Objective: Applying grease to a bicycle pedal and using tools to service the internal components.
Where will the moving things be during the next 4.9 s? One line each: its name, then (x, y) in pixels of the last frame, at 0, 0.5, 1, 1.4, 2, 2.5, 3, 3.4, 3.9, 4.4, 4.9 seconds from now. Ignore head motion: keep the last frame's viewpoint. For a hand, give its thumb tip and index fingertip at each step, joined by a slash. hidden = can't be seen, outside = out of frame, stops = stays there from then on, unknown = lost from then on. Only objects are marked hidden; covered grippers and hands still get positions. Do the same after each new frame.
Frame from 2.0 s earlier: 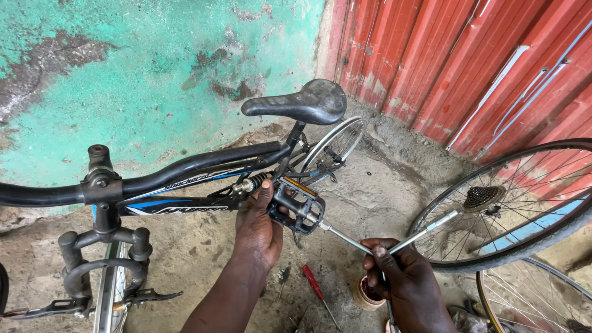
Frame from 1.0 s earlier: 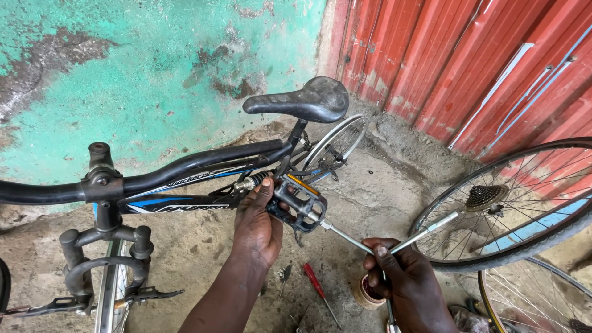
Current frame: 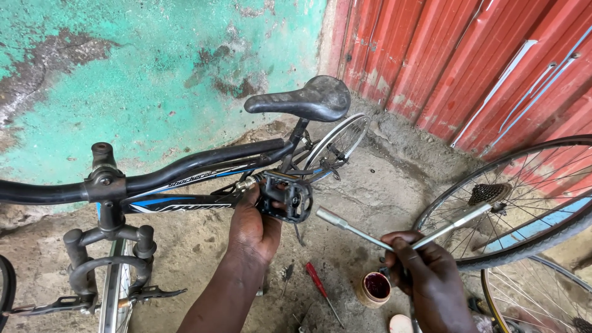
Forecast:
black bicycle pedal with orange reflectors: (285, 197) (292, 204) (335, 219) (332, 217) (302, 217) (340, 222) (364, 231) (366, 233) (345, 218) (310, 214) (285, 239)
Y-shaped metal socket wrench: (403, 252) (394, 249) (375, 242) (377, 245) (374, 272) (364, 254) (388, 251) (389, 250) (373, 240) outside hidden
left hand: (255, 186)/(262, 182) (281, 196)/(290, 189) (314, 209)/(337, 211) (323, 205)/(338, 214) (294, 200)/(307, 202) (302, 200)/(316, 210) (332, 207)/(322, 226) (336, 208)/(327, 227) (311, 196)/(321, 201) (284, 198)/(294, 198) (254, 214)/(270, 218)
right hand: (401, 245)/(384, 242) (377, 250)/(367, 237) (331, 248)/(344, 217) (332, 244)/(339, 215) (355, 259)/(356, 251) (340, 247)/(346, 227) (372, 244)/(369, 226) (376, 242)/(369, 228) (351, 229)/(350, 210) outside (317, 294)/(324, 286)

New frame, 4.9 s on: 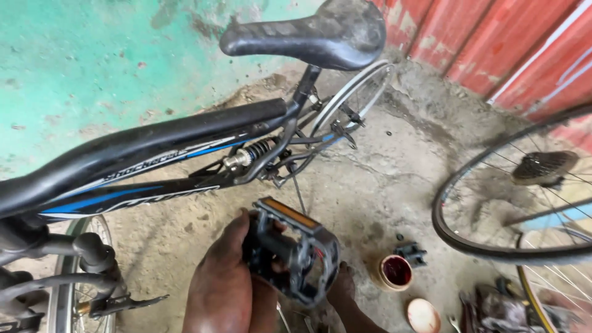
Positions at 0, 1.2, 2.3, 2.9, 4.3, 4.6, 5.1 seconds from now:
black bicycle pedal with orange reflectors: (290, 252) (346, 265) (333, 225) (334, 231) (339, 218) stops
left hand: (242, 214)/(268, 220) (320, 229)/(330, 232) (305, 202)/(329, 203) (316, 209)/(335, 206) (305, 204)/(321, 202) (303, 204)/(316, 204) (298, 203)/(319, 203)
right hand: (326, 276)/(333, 267) (494, 332)/(487, 326) unknown

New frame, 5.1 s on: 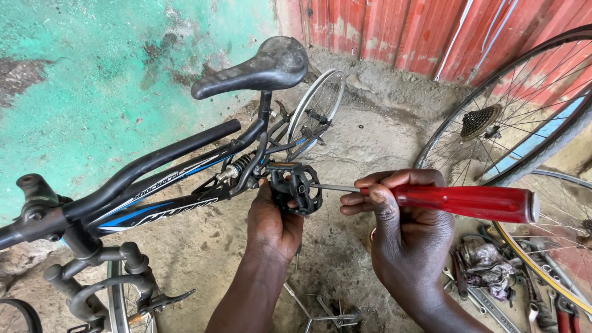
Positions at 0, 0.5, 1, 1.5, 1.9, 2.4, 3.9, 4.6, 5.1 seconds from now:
black bicycle pedal with orange reflectors: (293, 189) (285, 189) (283, 193) (273, 195) (261, 193) (253, 196) (261, 195) (271, 199) (273, 200)
Y-shaped metal socket wrench: (310, 319) (310, 319) (310, 319) (300, 318) (318, 264) (322, 292) (361, 248) (320, 263) (305, 278)
red-handled screwdriver: (426, 198) (446, 192) (351, 279) (341, 289) stops
left hand: (262, 182)/(277, 179) (259, 188)/(267, 183) (249, 182)/(260, 183) (237, 184)/(251, 182) (228, 184)/(241, 179) (225, 184)/(234, 177) (226, 186)/(237, 182) (229, 185)/(243, 184) (230, 184)/(244, 183)
right hand: (373, 191)/(391, 183) (400, 181)/(408, 179) (354, 290)/(358, 286) (308, 321)/(311, 309) (328, 257)/(333, 259) (378, 236)/(373, 226) (369, 225)/(365, 215) (346, 240)/(340, 226) (340, 248)/(336, 229)

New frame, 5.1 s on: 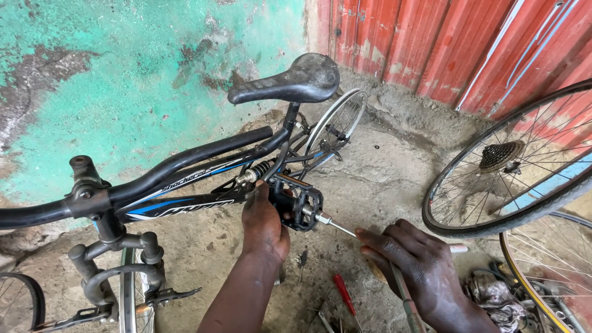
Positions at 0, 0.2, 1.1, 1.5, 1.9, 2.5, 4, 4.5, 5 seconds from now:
black bicycle pedal with orange reflectors: (297, 203) (297, 203) (290, 202) (290, 201) (285, 200) (286, 201) (341, 210) (393, 221) (400, 225)
Y-shaped metal socket wrench: (388, 250) (388, 251) (379, 246) (383, 237) (374, 244) (374, 249) (399, 232) (411, 230) (412, 228)
left hand: (259, 185)/(272, 185) (259, 185)/(271, 185) (249, 185)/(267, 187) (250, 185)/(267, 187) (246, 184)/(261, 182) (246, 182)/(262, 183) (299, 192)/(313, 194) (360, 206)/(366, 205) (361, 209)/(356, 222)
right hand: (363, 254)/(361, 235) (364, 251)/(361, 236) (393, 244)/(371, 233) (395, 240)/(410, 224) (387, 269)/(377, 225) (375, 266)/(369, 240) (404, 225)/(381, 216) (400, 227)/(399, 234) (409, 224)/(403, 224)

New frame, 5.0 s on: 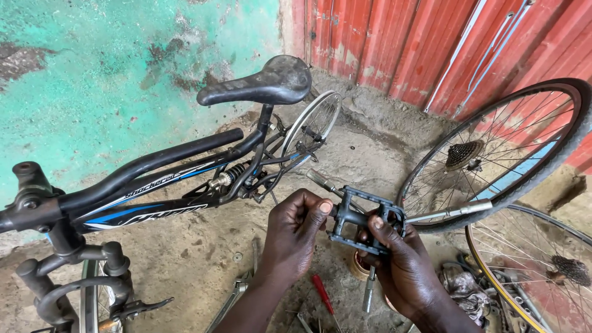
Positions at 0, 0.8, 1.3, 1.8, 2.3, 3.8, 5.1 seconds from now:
black bicycle pedal with orange reflectors: (367, 222) (371, 220) (368, 216) (349, 227) (337, 223) (457, 269) (371, 238)
Y-shaped metal socket wrench: (379, 225) (382, 222) (382, 221) (382, 234) (394, 230) (495, 263) (384, 240)
left hand: (330, 207)/(324, 221) (330, 209)/(327, 214) (328, 208)/(330, 205) (325, 212)/(333, 228) (296, 213)/(304, 224) outside (323, 271)/(327, 256)
right hand: (376, 222)/(371, 222) (378, 221)/(376, 218) (378, 212)/(374, 219) (352, 220)/(355, 229) (367, 222)/(374, 225) (456, 265)/(465, 264) (379, 229)/(373, 226)

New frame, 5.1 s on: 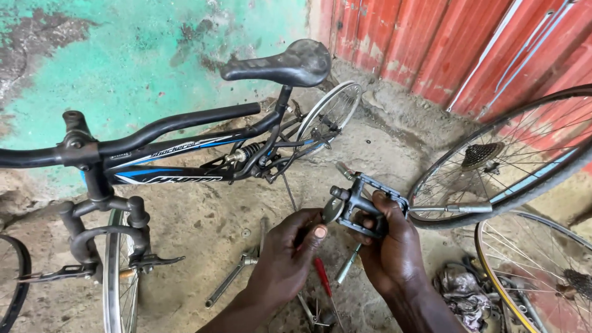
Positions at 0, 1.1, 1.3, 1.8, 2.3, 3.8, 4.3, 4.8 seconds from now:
black bicycle pedal with orange reflectors: (372, 208) (358, 227) (358, 227) (358, 219) (350, 218) (346, 220) (332, 214) (285, 186)
Y-shaped metal socket wrench: (384, 211) (370, 234) (370, 233) (384, 215) (377, 218) (372, 220) (373, 215) (419, 210)
flat wrench with red handle: (319, 227) (315, 226) (317, 226) (321, 218) (312, 218) (313, 215) (293, 232) (274, 248)
left hand: (324, 230)/(329, 221) (324, 230)/(323, 216) (328, 233)/(325, 218) (313, 219)/(322, 235) (302, 197)/(326, 212) (336, 206)/(325, 190) (315, 198)/(317, 208) (264, 172)/(274, 186)
right hand: (380, 200)/(375, 198) (369, 210)/(351, 213) (367, 211)/(349, 216) (368, 208)/(367, 212) (360, 210)/(360, 213) (353, 212)/(353, 214) (372, 201)/(352, 214) (410, 186)/(403, 188)

